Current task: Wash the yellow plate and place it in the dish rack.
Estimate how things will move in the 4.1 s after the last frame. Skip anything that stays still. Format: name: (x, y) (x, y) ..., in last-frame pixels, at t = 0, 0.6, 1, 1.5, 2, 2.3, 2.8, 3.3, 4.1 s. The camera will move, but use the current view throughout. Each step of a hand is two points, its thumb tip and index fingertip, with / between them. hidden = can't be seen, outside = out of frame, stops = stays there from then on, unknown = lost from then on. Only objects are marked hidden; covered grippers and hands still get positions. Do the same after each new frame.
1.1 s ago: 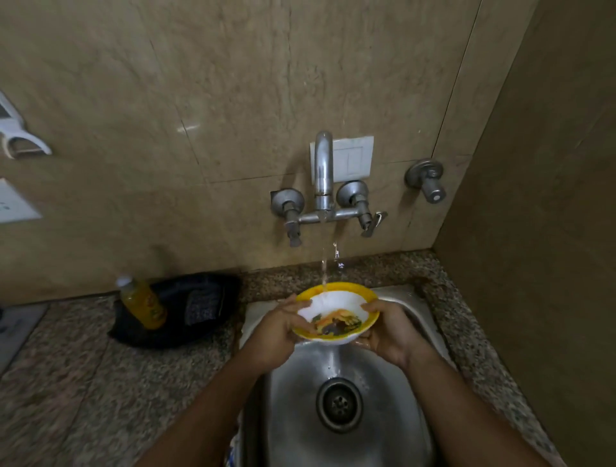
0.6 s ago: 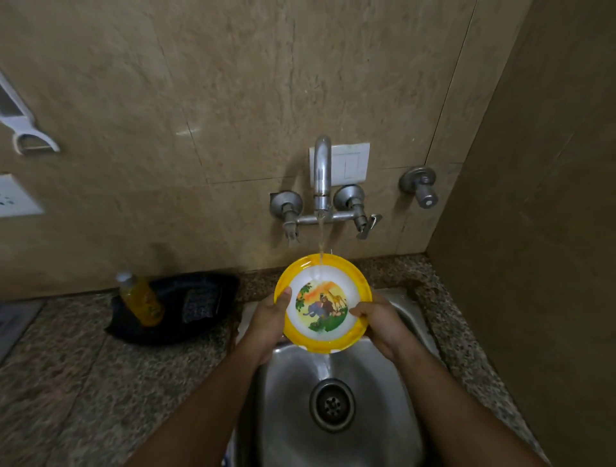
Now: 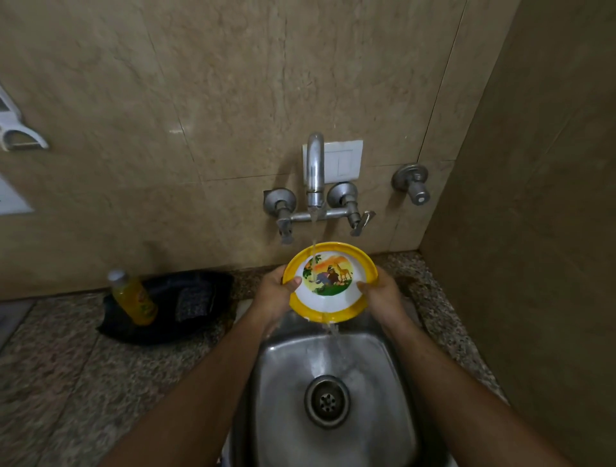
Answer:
yellow-rimmed plate with cartoon print: (329, 281) (287, 308) (281, 319) (294, 315) (292, 321) (289, 320) (281, 325) (182, 340) outside
left hand: (300, 280)/(303, 270) (257, 307)/(261, 286) (247, 316)/(253, 295) (259, 324)/(263, 290) (256, 330)/(260, 301) (252, 332)/(257, 302) (245, 336)/(249, 307) (133, 360)/(137, 328) outside
right hand: (356, 284)/(357, 266) (355, 222)/(361, 219) (342, 275)/(352, 251) (329, 310)/(316, 297) (326, 320)/(316, 303) (324, 321)/(313, 302) (320, 325)/(307, 305) (217, 343)/(195, 314) outside

